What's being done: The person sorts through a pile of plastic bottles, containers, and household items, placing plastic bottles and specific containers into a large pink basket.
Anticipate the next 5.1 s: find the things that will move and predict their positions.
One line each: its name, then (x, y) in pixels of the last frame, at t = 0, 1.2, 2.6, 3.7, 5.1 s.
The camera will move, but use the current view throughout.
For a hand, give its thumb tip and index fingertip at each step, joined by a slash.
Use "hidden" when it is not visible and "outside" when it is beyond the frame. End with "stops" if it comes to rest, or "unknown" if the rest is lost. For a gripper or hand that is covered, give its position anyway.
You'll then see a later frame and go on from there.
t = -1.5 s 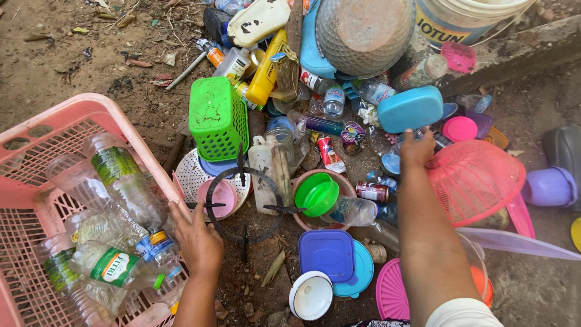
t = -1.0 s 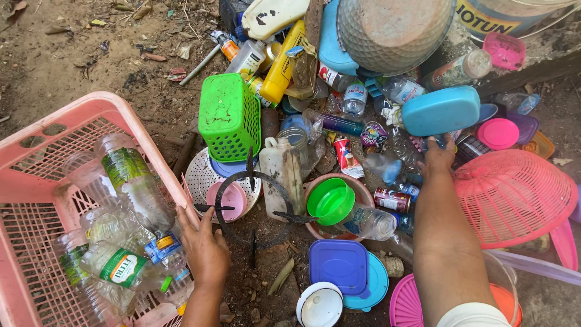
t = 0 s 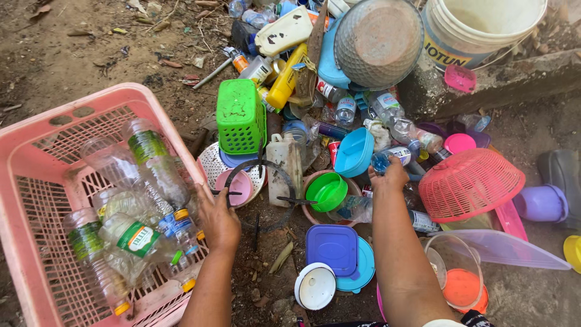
blue Mizone bottle: (382, 163) (125, 190) (93, 197) stops
clear Le Minerale bottle: (389, 109) (389, 109) (393, 113) (112, 173) (112, 173)
left hand: (230, 210)/(225, 188) (144, 207)/(105, 209) (232, 216)/(209, 193) (228, 220)/(199, 202) (223, 200)/(220, 178)
right hand: (392, 155)/(397, 159) (236, 209)/(235, 193) (375, 147)/(383, 150) (214, 191)/(210, 186) (350, 120)/(357, 123)

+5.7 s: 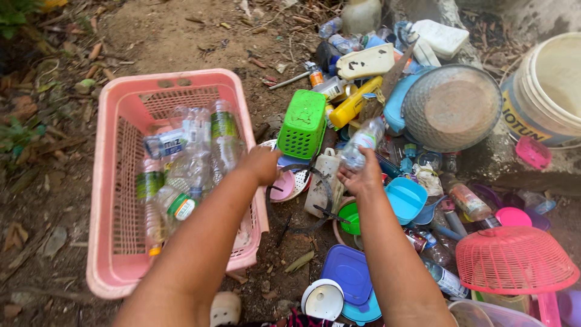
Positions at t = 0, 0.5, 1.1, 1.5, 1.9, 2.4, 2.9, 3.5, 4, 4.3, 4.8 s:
clear Le Minerale bottle: (362, 145) (218, 132) (199, 142) (189, 158) (184, 194) (184, 157) stops
black metal stove ring: (300, 198) (300, 198) (303, 196) (299, 194) (309, 101) (287, 76) (269, 107) stops
small green perforated basket: (302, 124) (302, 124) (302, 124) (302, 124) (302, 124) (302, 124) (304, 124) (316, 120) (319, 125) (321, 123) (316, 108)
left hand: (282, 176)/(281, 154) (244, 151)/(213, 126) (226, 165)/(200, 133) (231, 167)/(215, 132) (237, 169)/(227, 137) (237, 170)/(228, 142) (236, 170)/(229, 143) (237, 171)/(234, 144) (275, 208)/(272, 197) (278, 206)/(272, 196) (277, 203)/(271, 195)
right hand: (363, 147)/(352, 155) (271, 179)/(278, 166) (333, 210)/(344, 212) (328, 199)/(341, 206) (344, 125)/(354, 139) (303, 91)/(315, 106) (290, 122)/(307, 110) (307, 130)/(334, 116) (306, 139)/(328, 120) (302, 145)/(316, 118) (349, 128)/(337, 120)

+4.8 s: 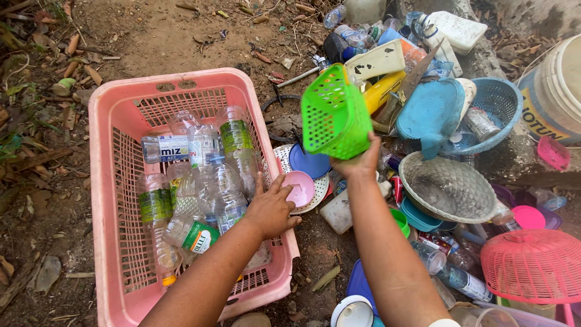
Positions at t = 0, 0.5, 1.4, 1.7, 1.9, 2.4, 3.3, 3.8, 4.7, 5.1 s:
small green perforated basket: (335, 113) (324, 122) (338, 126) (324, 112) (320, 106) (294, 102) stops
blue Mizone bottle: (465, 282) (465, 282) (465, 282) (465, 282) (465, 282) (465, 282) (465, 282) (479, 284) (504, 274) (484, 263)
left hand: (299, 220)/(289, 210) (300, 220)/(290, 209) (300, 218)/(290, 208) (300, 219)/(291, 206) (299, 219)/(292, 206) (302, 219)/(293, 206) (395, 261)/(406, 236) (430, 313)/(438, 290) (447, 295)/(450, 266) (495, 293)/(471, 242)
right hand: (370, 132)/(354, 123) (340, 149)/(329, 148) (343, 153)/(352, 146) (335, 144)/(345, 136) (333, 137)/(341, 131) (325, 140)/(326, 135) (402, 230)/(399, 221) (442, 273)/(435, 265) (492, 263)/(498, 243) (521, 246)/(523, 228)

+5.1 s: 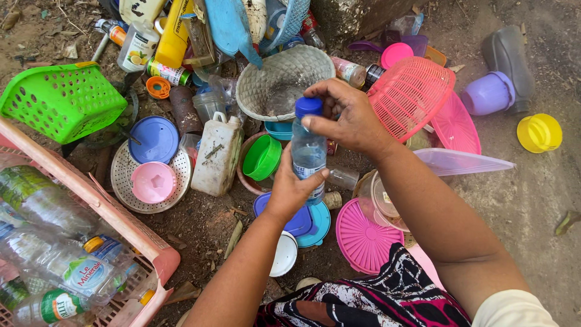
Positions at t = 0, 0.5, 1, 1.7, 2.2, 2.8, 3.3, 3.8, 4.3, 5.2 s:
blue Mizone bottle: (309, 153) (285, 161) (257, 166) (64, 261) (88, 244) (112, 246) stops
small clear bottle with white cap: (341, 177) (329, 172) (314, 139) (104, 250) (129, 224) hidden hidden hidden hidden hidden
small clear bottle with blue label: hidden (333, 134) (333, 134) (333, 134) (333, 134) (333, 134) (333, 134) (333, 134) (332, 128) (317, 121)
large clear plastic bottle: hidden hidden hidden hidden hidden hidden hidden hidden (351, 118) (338, 143)
red round colander: (410, 98) (410, 98) (410, 98) (410, 98) (410, 98) (410, 98) (415, 94) (378, 90) stops
left hand: (327, 174)/(299, 138) (300, 172)/(277, 150) (267, 172)/(250, 155) (90, 255)/(33, 274) (119, 231)/(71, 230) (292, 198)/(286, 172) (297, 198)/(293, 173) (298, 197)/(294, 172) stops
right hand: (312, 121)/(311, 100) (340, 180)/(335, 165) (317, 149)/(311, 125) (111, 261)/(111, 227) (141, 226)/(134, 211) (334, 136)/(336, 136) (351, 130)/(347, 115) (353, 135)/(349, 121) (341, 149)/(350, 127) (327, 133)/(336, 130)

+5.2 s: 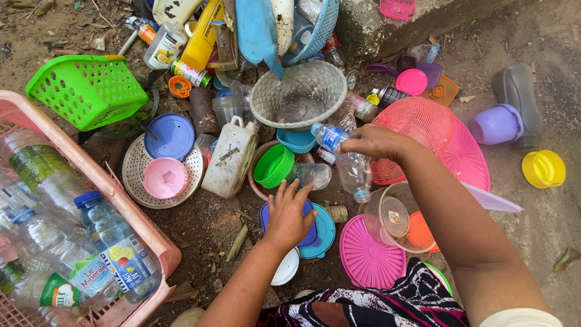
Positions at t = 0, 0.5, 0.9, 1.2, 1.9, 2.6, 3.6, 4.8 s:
small clear bottle with blue label: (334, 140) (319, 133) (311, 144) (307, 164) (7, 186) outside hidden outside
large clear plastic bottle: (353, 163) (322, 165) (320, 176) (320, 189) (20, 229) outside outside outside
large pink basket: (64, 223) (64, 223) (64, 223) (64, 223) (64, 223) (64, 223) (64, 223) outside
left hand: (314, 215)/(310, 186) (321, 195)/(296, 164) (272, 165)/(272, 159) (251, 163)/(258, 162) (46, 204)/outside outside (30, 264)/outside (164, 214)/(171, 192)
right hand: (343, 153)/(351, 151) (330, 138)/(324, 144) (326, 163)/(316, 140) (325, 178)/(314, 159) (59, 182)/(62, 178) (18, 265)/(32, 219) (75, 240)/(48, 217) (157, 218)/(161, 221)

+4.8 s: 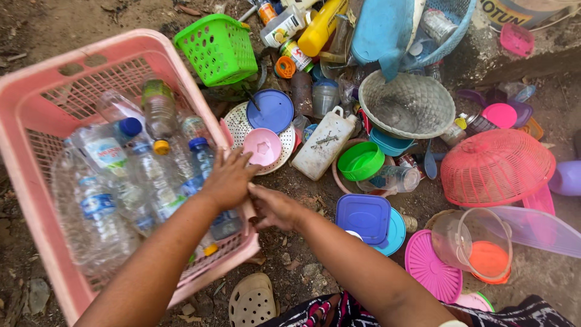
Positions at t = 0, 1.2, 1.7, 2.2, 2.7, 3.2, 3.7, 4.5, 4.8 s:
red round colander: (497, 168) (467, 171) (462, 150) (386, 109) (303, 126) (304, 128) (332, 133) (352, 163) (352, 165)
gray woven plastic bowl: (407, 104) (407, 104) (407, 104) (408, 108) (409, 113) (444, 123) (428, 135) (393, 128) (389, 128)
large pink basket: (123, 177) (216, 164) stops
left hand: (252, 183)/(260, 164) (412, 212)/(422, 189) (408, 170)/(400, 157) (410, 151)/(374, 127) (319, 170)/(296, 153) (319, 170)/(297, 155) (354, 163)/(338, 152) (374, 155)/(337, 148) (382, 147)/(340, 141)
right hand: (251, 184)/(244, 188) (503, 161)/(542, 151) (517, 155)/(529, 141) (423, 185)/(417, 166) (428, 133)/(435, 124) (485, 147)/(480, 139) (488, 148)/(478, 141) (487, 210)/(495, 195) (514, 193)/(507, 194)

